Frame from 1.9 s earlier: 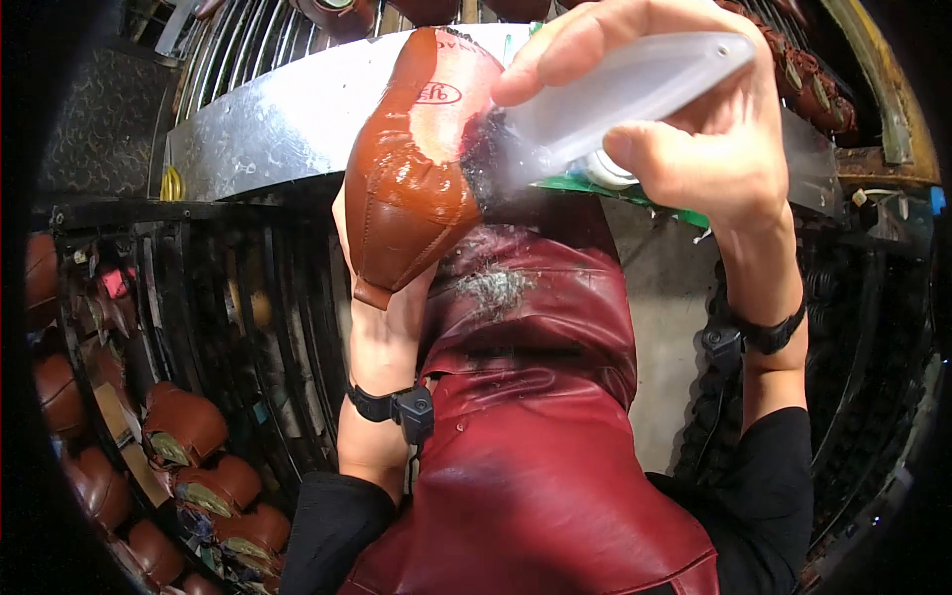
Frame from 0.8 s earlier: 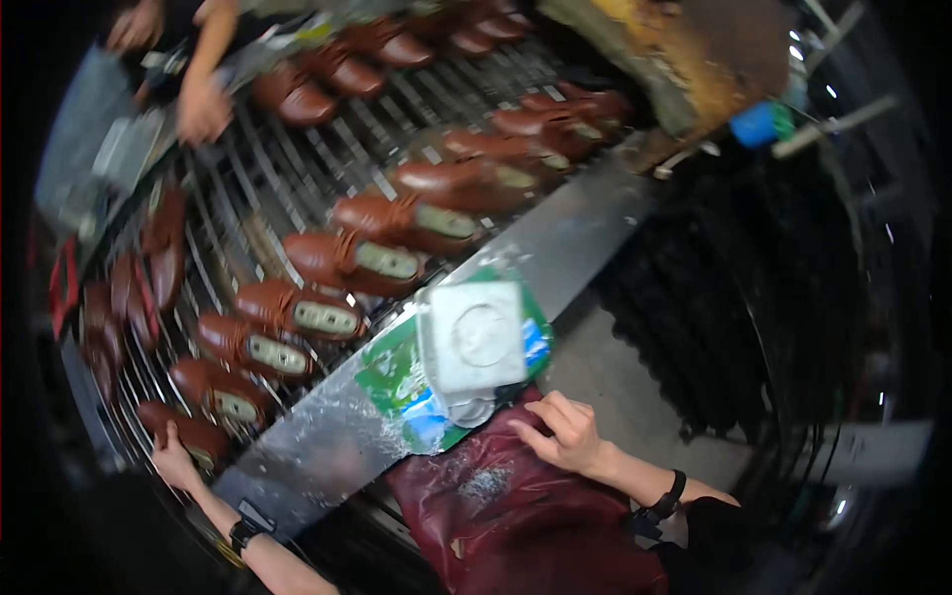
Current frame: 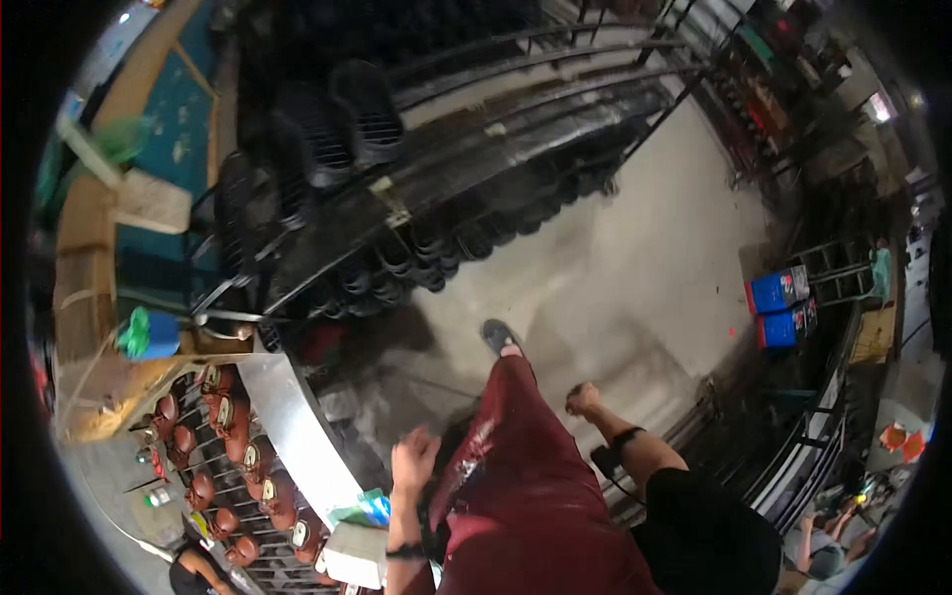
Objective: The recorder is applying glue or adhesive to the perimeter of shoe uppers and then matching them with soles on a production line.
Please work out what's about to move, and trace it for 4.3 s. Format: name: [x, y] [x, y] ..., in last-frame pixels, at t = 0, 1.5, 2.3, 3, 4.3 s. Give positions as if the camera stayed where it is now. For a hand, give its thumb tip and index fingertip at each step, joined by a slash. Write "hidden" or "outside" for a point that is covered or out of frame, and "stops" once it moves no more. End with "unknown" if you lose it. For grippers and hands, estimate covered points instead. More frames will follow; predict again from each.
black rubber sole: [315, 131] [263, 205] [256, 192] [271, 448] [206, 432]
black rubber sole: [369, 112] [415, 87] [366, 105] [228, 409] [206, 399]
left hand: [430, 448]/[422, 434] [250, 228]/[301, 175] [258, 185]/[243, 179] [281, 453]/[282, 461] [250, 399]/[255, 394]
right hand: [568, 403]/[568, 403] [523, 77]/[409, 100] [357, 141]/[365, 101] [242, 423]/[220, 407] [292, 193]/[336, 135]

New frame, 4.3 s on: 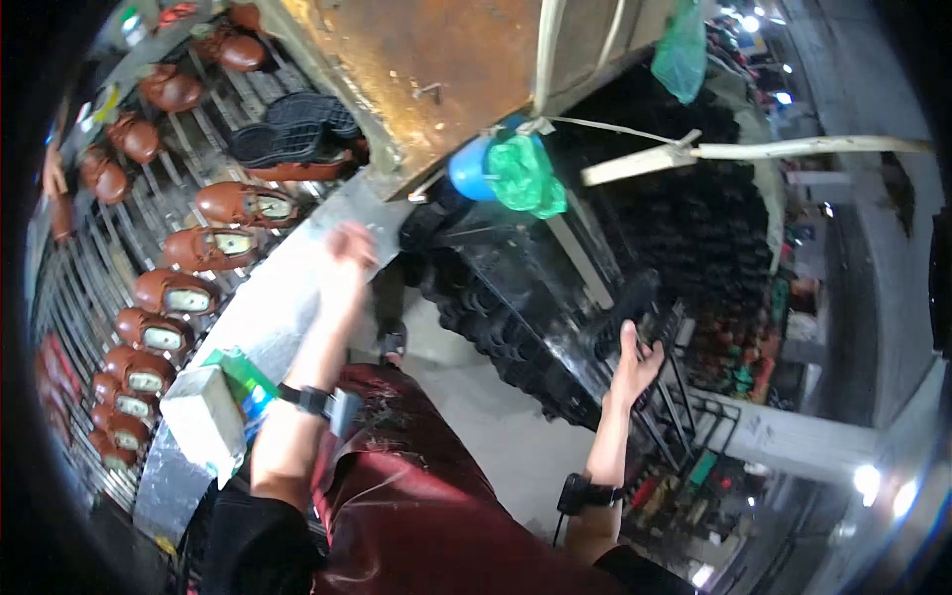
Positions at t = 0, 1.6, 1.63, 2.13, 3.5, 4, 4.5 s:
black rubber sole: [628, 312] [657, 357] stops
black rubber sole: hidden hidden hidden hidden [431, 423] [231, 178] hidden
left hand: [368, 234]/[373, 236] [382, 383]/[381, 376] [402, 385]/[401, 378] [482, 456]/[480, 449] [383, 417]/[374, 416] [236, 211]/[220, 214] [408, 352]/[409, 350]
right hand: [627, 329]/[653, 339] [444, 422]/[445, 422] [468, 433]/[469, 437] [509, 413]/[503, 416] [491, 441]/[487, 438] [505, 444]/[506, 446] [482, 431]/[476, 436]

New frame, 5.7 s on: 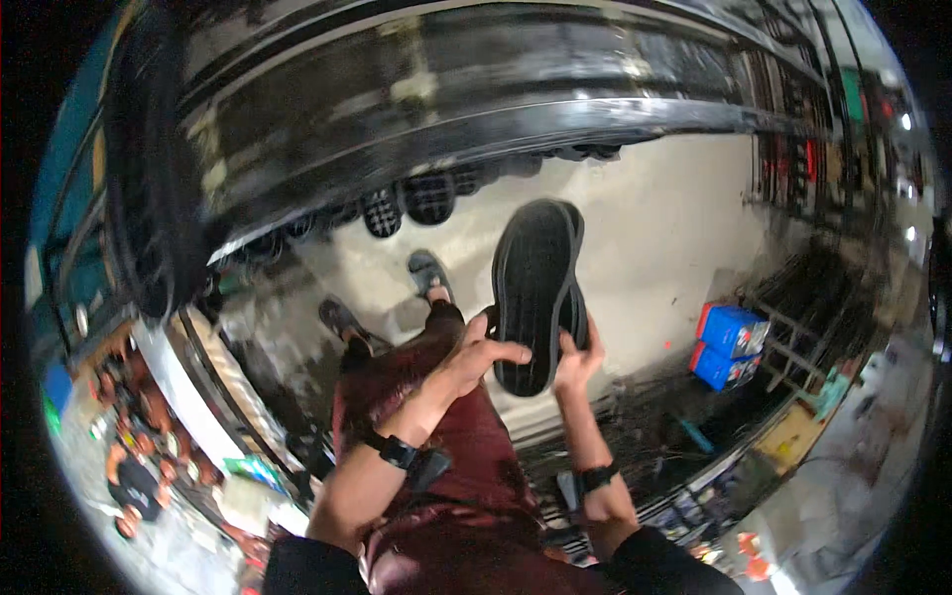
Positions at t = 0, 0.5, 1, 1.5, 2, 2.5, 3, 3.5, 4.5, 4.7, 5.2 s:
black rubber sole: [531, 295] [220, 466] [192, 461] [178, 500] [189, 480] [187, 480] [187, 480] [187, 480] [187, 480] hidden hidden
black rubber sole: hidden [293, 410] [177, 389] [154, 441] [169, 460] [169, 460] [169, 460] [169, 460] [169, 460] hidden hidden
black rubber sole: hidden hidden hidden hidden [204, 467] [188, 482] [236, 504] [225, 517] [225, 517] hidden hidden
black rubber sole: hidden hidden hidden [179, 389] [179, 389] [155, 419] [211, 502] [209, 501] [209, 501] hidden hidden
black rubber sole: hidden hidden hidden hidden hidden hidden [202, 476] [212, 437] [273, 539] stops
black rubber sole: hidden hidden hidden hidden hidden [169, 440] [169, 440] [183, 384] [254, 530] [246, 527] [246, 527]
left hand: [522, 354]/[525, 313] [256, 473]/[241, 450] [230, 454]/[228, 460] [215, 487]/[215, 489] [202, 463]/[216, 462] [213, 494]/[214, 500] [237, 505]/[245, 502] [233, 444]/[231, 452] [273, 539]/[275, 534] [279, 548]/[279, 536] [409, 556]/[410, 559]
right hand: [559, 330]/[575, 305] [323, 390]/[300, 370] [167, 373]/[158, 342] [184, 458]/[164, 418] [178, 440]/[155, 428] [180, 444]/[165, 411] [226, 501]/[208, 488] [193, 393]/[199, 357] [263, 530]/[245, 521] [261, 546]/[247, 541] [281, 573]/[276, 562]

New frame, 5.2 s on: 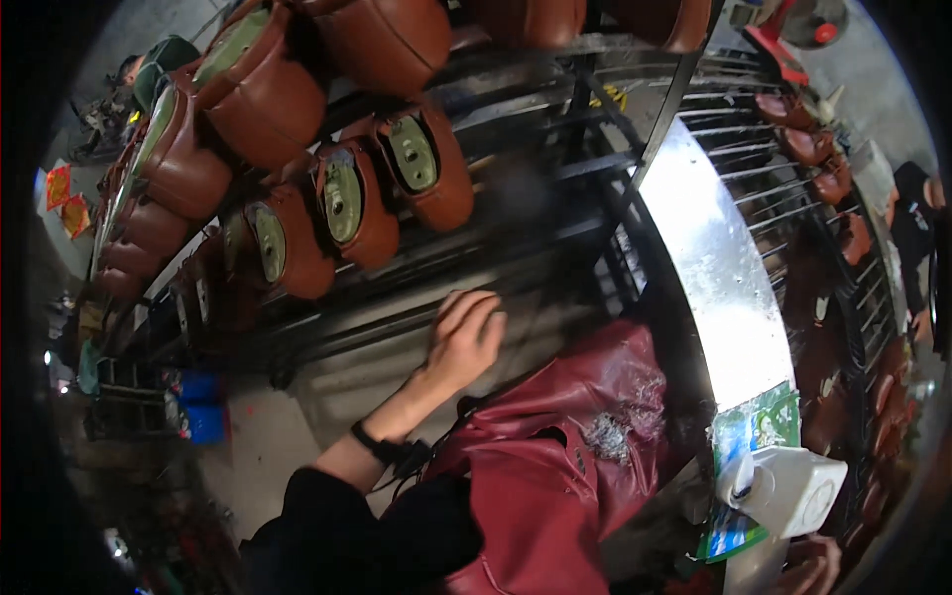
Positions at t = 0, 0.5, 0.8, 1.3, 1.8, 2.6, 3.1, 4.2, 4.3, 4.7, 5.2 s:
white-handled glue brush: hidden [756, 488] [755, 500] [734, 530] [748, 448] [747, 432] [678, 509] [830, 445] [797, 448] [753, 518] [778, 492]
brown leather shoe upper: [425, 164] [465, 164] [515, 193] [689, 319] [691, 383] [700, 384] [701, 396] [792, 350] [799, 326] [751, 361] [723, 437]
black rubber sole: [851, 275] [867, 308] stops
left hand: [515, 316]/[514, 300] [469, 114]/[451, 99] [472, 196]/[492, 185] [689, 338]/[688, 313] [686, 369]/[704, 368] [694, 371]/[711, 367] [704, 372]/[724, 367] [754, 356]/[800, 333] [754, 342]/[800, 301] [699, 354]/[730, 312] [675, 413]/[702, 389]
right hand: [819, 555]/[813, 542] [735, 518]/[765, 537] [749, 502]/[760, 499] [728, 526]/[734, 527] [747, 450]/[748, 444] [747, 430]/[741, 427] [668, 509]/[684, 496] [809, 448]/[827, 435] [784, 450]/[795, 444] [753, 514]/[750, 513] [779, 504]/[775, 493]

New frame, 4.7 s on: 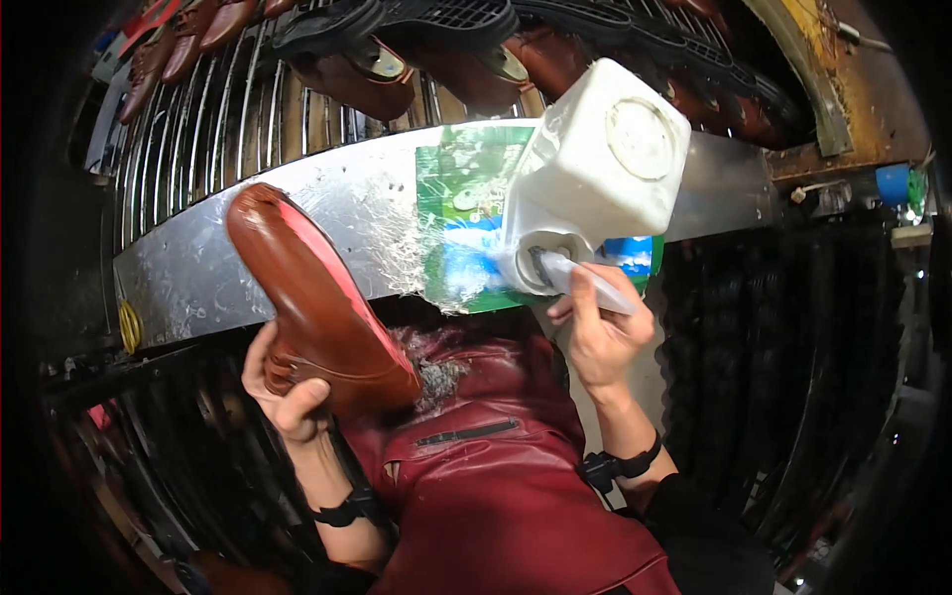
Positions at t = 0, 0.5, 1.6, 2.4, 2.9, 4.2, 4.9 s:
white-handled glue brush: [583, 281] [535, 288] [504, 492] [481, 263] [541, 234] [516, 312] [443, 353]
brown leather shoe upper: [320, 309] [410, 370] [361, 345] [305, 229] [261, 103] [312, 82] [312, 82]
brown leather shoe upper: [250, 591] [250, 591] [250, 591] [250, 591] hidden [371, 369] [371, 374]
left hand: [313, 384]/[273, 314] [378, 432]/[359, 370] [299, 354]/[322, 336] [246, 220]/[246, 206] [273, 89]/[218, 105] [357, 379]/[343, 365] [356, 371]/[341, 355]
right hand: [578, 274]/[577, 268] [567, 272]/[544, 275] [503, 510]/[490, 487] [516, 251]/[494, 263] [586, 224]/[559, 231] [536, 293]/[522, 292] [441, 352]/[435, 348]

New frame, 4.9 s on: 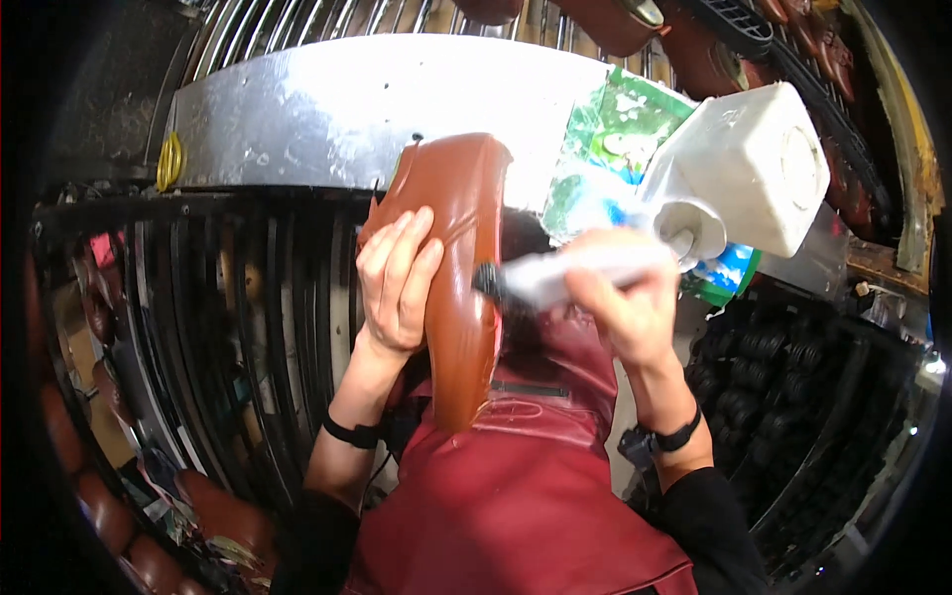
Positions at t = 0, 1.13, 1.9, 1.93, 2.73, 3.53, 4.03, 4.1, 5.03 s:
white-handled glue brush: [565, 274] [713, 337] [689, 259] [689, 260] [579, 451] [706, 339] [662, 207] [677, 213] [685, 251]
brown leather shoe upper: [451, 275] [502, 184] [498, 253] [500, 260] [478, 284] [486, 239] [420, 31] outside outside
left hand: [435, 266]/[431, 240] [464, 188]/[458, 81] [421, 298]/[408, 227] [432, 309]/[420, 241] [401, 255]/[423, 212] [405, 202]/[463, 168] [378, 10]/[358, 2] outside [254, 508]/[262, 512]
right hand: [566, 271]/[555, 266] [688, 400]/[718, 320] [707, 250]/[697, 250] [710, 250]/[696, 251] [572, 451]/[586, 433] [700, 365]/[696, 312] [694, 204]/[664, 201] [709, 211]/[681, 208] [709, 251]/[701, 236]

